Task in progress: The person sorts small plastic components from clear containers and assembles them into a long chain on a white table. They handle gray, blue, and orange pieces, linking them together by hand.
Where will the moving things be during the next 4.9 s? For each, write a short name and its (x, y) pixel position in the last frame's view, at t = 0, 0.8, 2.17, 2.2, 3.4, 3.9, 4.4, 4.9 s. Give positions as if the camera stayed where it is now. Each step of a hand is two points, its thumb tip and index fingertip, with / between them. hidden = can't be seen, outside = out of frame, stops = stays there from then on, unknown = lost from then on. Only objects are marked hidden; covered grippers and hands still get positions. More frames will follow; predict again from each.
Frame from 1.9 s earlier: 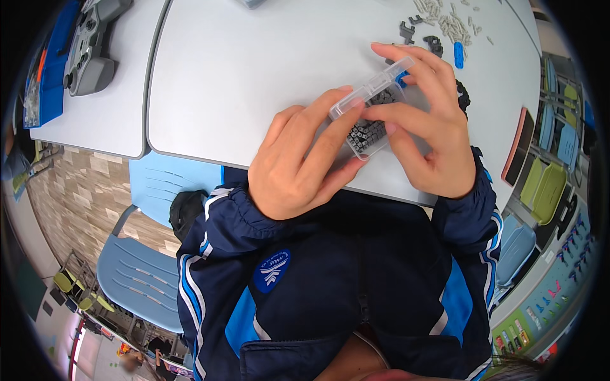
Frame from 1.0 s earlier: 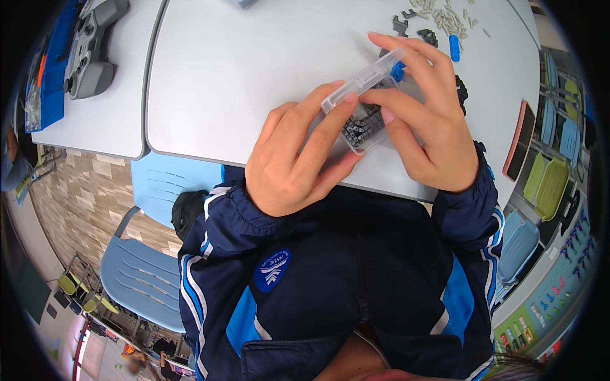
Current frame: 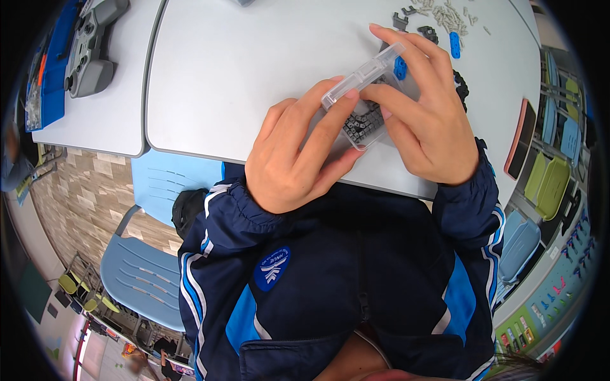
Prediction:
small clear box of gray connectors: (367, 110) (365, 105) (356, 116) (357, 115) (370, 114) (372, 114) (367, 111) (365, 111)
dark gray connector stack: (428, 34) (428, 34) (465, 50) (469, 50) hidden hidden hidden hidden
left hand: (346, 145)/(352, 92) (342, 145)/(343, 93) (333, 155)/(332, 100) (333, 154)/(332, 100) (347, 150)/(352, 98) (346, 150)/(354, 98) (341, 148)/(347, 98) (344, 150)/(347, 99)
right hand: (399, 108)/(376, 90) (459, 83)/(445, 60) (455, 61)/(452, 43) (461, 61)/(459, 42) (376, 126)/(374, 106) (432, 126)/(437, 108) (433, 127)/(440, 111) (405, 131)/(402, 115)

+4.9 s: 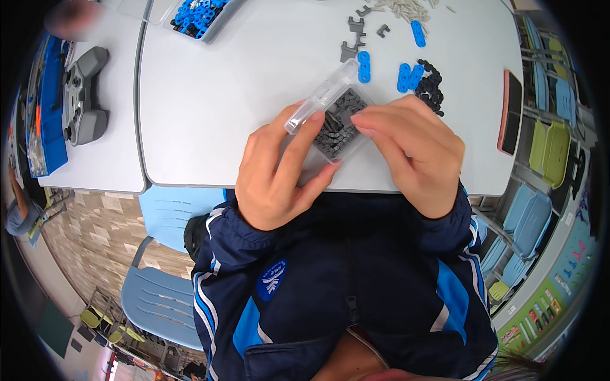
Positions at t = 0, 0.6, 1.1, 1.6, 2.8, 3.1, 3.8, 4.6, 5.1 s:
wide gray corner connector: (348, 51) (348, 51) (348, 51) (378, 61) hidden hidden hidden hidden hidden
gray corner connector: (356, 25) (356, 25) (356, 25) (356, 25) (356, 25) (356, 25) (364, 18) (361, 111) hidden
left hand: (326, 160)/(316, 113) (328, 161)/(320, 113) (326, 160)/(319, 113) (329, 164)/(341, 119) (329, 161)/(324, 127) (328, 159)/(323, 125) (324, 158)/(318, 121) stops
right hand: (378, 132)/(370, 118) (375, 144)/(354, 122) (363, 57)/(356, 38) (391, 69)/(395, 53) (356, 115)/(359, 104) (367, 111)/(372, 99) (366, 25)/(373, 14) (377, 119)/(374, 103) (383, 50)/(386, 30)

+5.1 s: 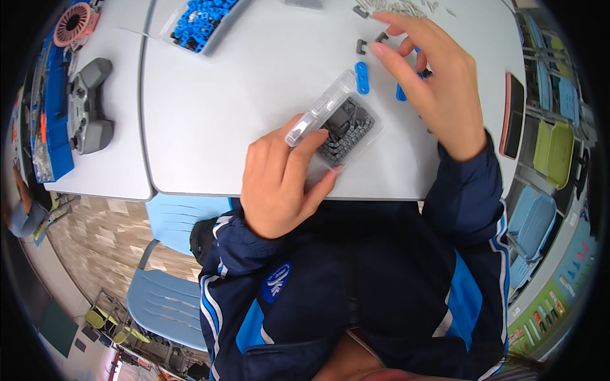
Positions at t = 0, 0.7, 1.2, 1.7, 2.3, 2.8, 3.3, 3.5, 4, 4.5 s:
small clear box of gray connectors: (342, 128) (341, 127) (338, 129) (341, 127) (343, 126) (346, 125) (344, 125) (345, 127) (356, 134) (348, 135)
small gray connector: (361, 46) (366, 41) (388, 68) (389, 68) hidden hidden hidden hidden hidden hidden
small gray connector: hidden (432, 125) hidden hidden hidden (431, 121) (366, 112) hidden hidden hidden
left hand: (325, 167)/(318, 131) (325, 165)/(318, 130) (325, 165)/(317, 130) (324, 166)/(336, 131) (323, 168)/(335, 131) (323, 165)/(337, 123) (323, 164)/(314, 127) (321, 166)/(304, 132) (331, 168)/(281, 149) (320, 166)/(273, 121)
right hand: (380, 59)/(383, 38) (375, 47)/(378, 38) (356, 131)/(361, 118) (394, 76)/(392, 59) (424, 115)/(428, 92) (427, 132)/(436, 124) (371, 120)/(380, 103) (370, 132)/(375, 110) (382, 143)/(383, 121) (400, 127)/(404, 76)

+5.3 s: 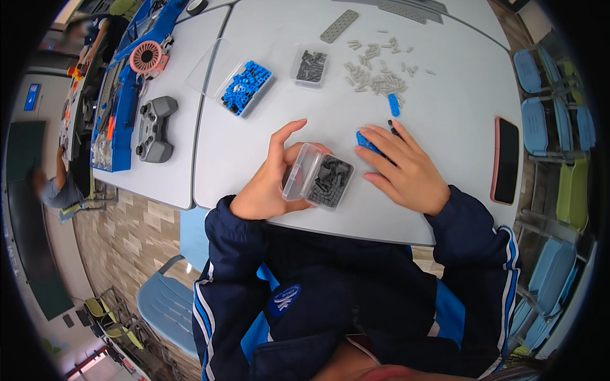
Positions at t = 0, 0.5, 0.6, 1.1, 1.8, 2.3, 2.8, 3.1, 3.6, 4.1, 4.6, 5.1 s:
small clear box of gray connectors: (326, 180) (276, 132) (278, 129) stops
clear box of blue gears and mixed parts: hidden hidden hidden hidden hidden hidden hidden hidden hidden outside outside (480, 12)
left hand: (313, 205)/(301, 117) (270, 164)/(265, 89) (270, 161)/(269, 89) (274, 173)/(258, 99) (287, 166)/(244, 115) (291, 169)/(246, 123) (275, 184)/(232, 151) (263, 204)/(227, 177) (256, 207)/(227, 183) (257, 191)/(234, 166) (262, 186)/(238, 158) (264, 180)/(236, 148)
right hand: (370, 177)/(362, 152) (372, 176)/(365, 153) (372, 177)/(365, 154) (367, 179)/(362, 155) (368, 174)/(361, 151) (391, 173)/(387, 138) (470, 3)/outside outside outside (489, 4)/(490, 3) (502, 2)/(500, 0) (512, 27)/(507, 24)

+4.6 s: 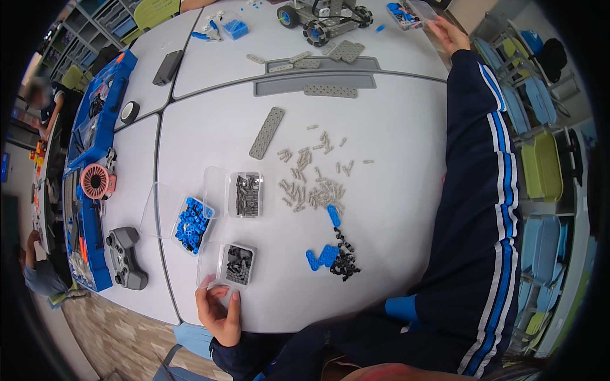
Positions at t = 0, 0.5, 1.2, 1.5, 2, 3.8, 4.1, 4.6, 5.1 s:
clear box of blue gears and mixed parts: (406, 14) (413, 43) (304, 305) (294, 300) (264, 326) (264, 318) (266, 318) (267, 317) (220, 302)
small blue disc: (380, 29) (380, 29) (380, 29) (380, 29) (371, 33) (374, 187) stops
dark gray perforated connector: hidden hidden hidden hidden hidden hidden hidden (279, 314) (302, 287)
left hand: (235, 295)/(207, 277) (236, 292)/(203, 272) (314, 325)/(270, 293) (304, 322)/(268, 288) (290, 341)/(231, 328) (289, 318)/(241, 320) (290, 314)/(245, 321) (292, 323)/(234, 325) (245, 306)/(197, 314)
right hand: (435, 19)/(433, 17) (450, 49)/(444, 47) (319, 245)/(305, 234) (326, 119)/(320, 116) (374, 32)/(366, 25) (267, 309)/(248, 306) (268, 314)/(252, 313) (289, 318)/(282, 315) (308, 293)/(308, 288)

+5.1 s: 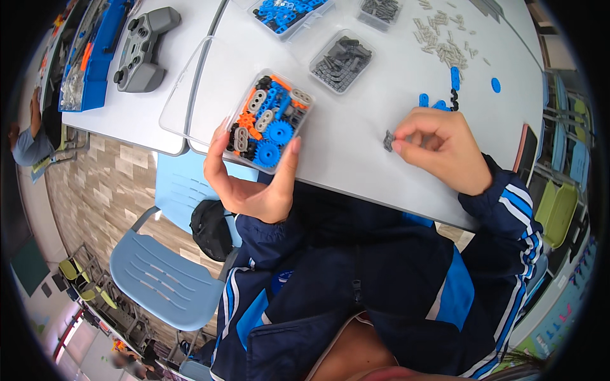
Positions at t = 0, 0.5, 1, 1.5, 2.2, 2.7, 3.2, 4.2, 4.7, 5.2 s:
clear box of blue gears and mixed parts: (268, 122) (281, 110) (281, 112) (284, 111) (286, 108) (287, 110) (285, 114) (288, 110) (284, 112) (283, 116)
dark gray perforated connector: (389, 141) hidden hidden hidden (382, 116) (382, 116) (382, 116) (382, 116) hidden hidden
tiny dark gray connector: hidden hidden hidden hidden hidden hidden hidden (409, 100) (397, 94) (397, 94)
left hand: (298, 142)/(224, 131) (303, 133)/(237, 114) (307, 134)/(242, 112) (309, 134)/(246, 111) (308, 133)/(228, 113) (276, 130)/(242, 113) (261, 127)/(246, 112) (258, 138)/(245, 113) (261, 140)/(244, 110) (264, 140)/(249, 109)
right hand: (400, 149)/(399, 144) (335, 116)/(335, 104) (317, 119)/(317, 99) (328, 108)/(323, 94) (417, 119)/(401, 96) (352, 146)/(311, 111) (325, 141)/(299, 114) (424, 103)/(424, 96) (311, 161)/(289, 141) (304, 155)/(291, 140)

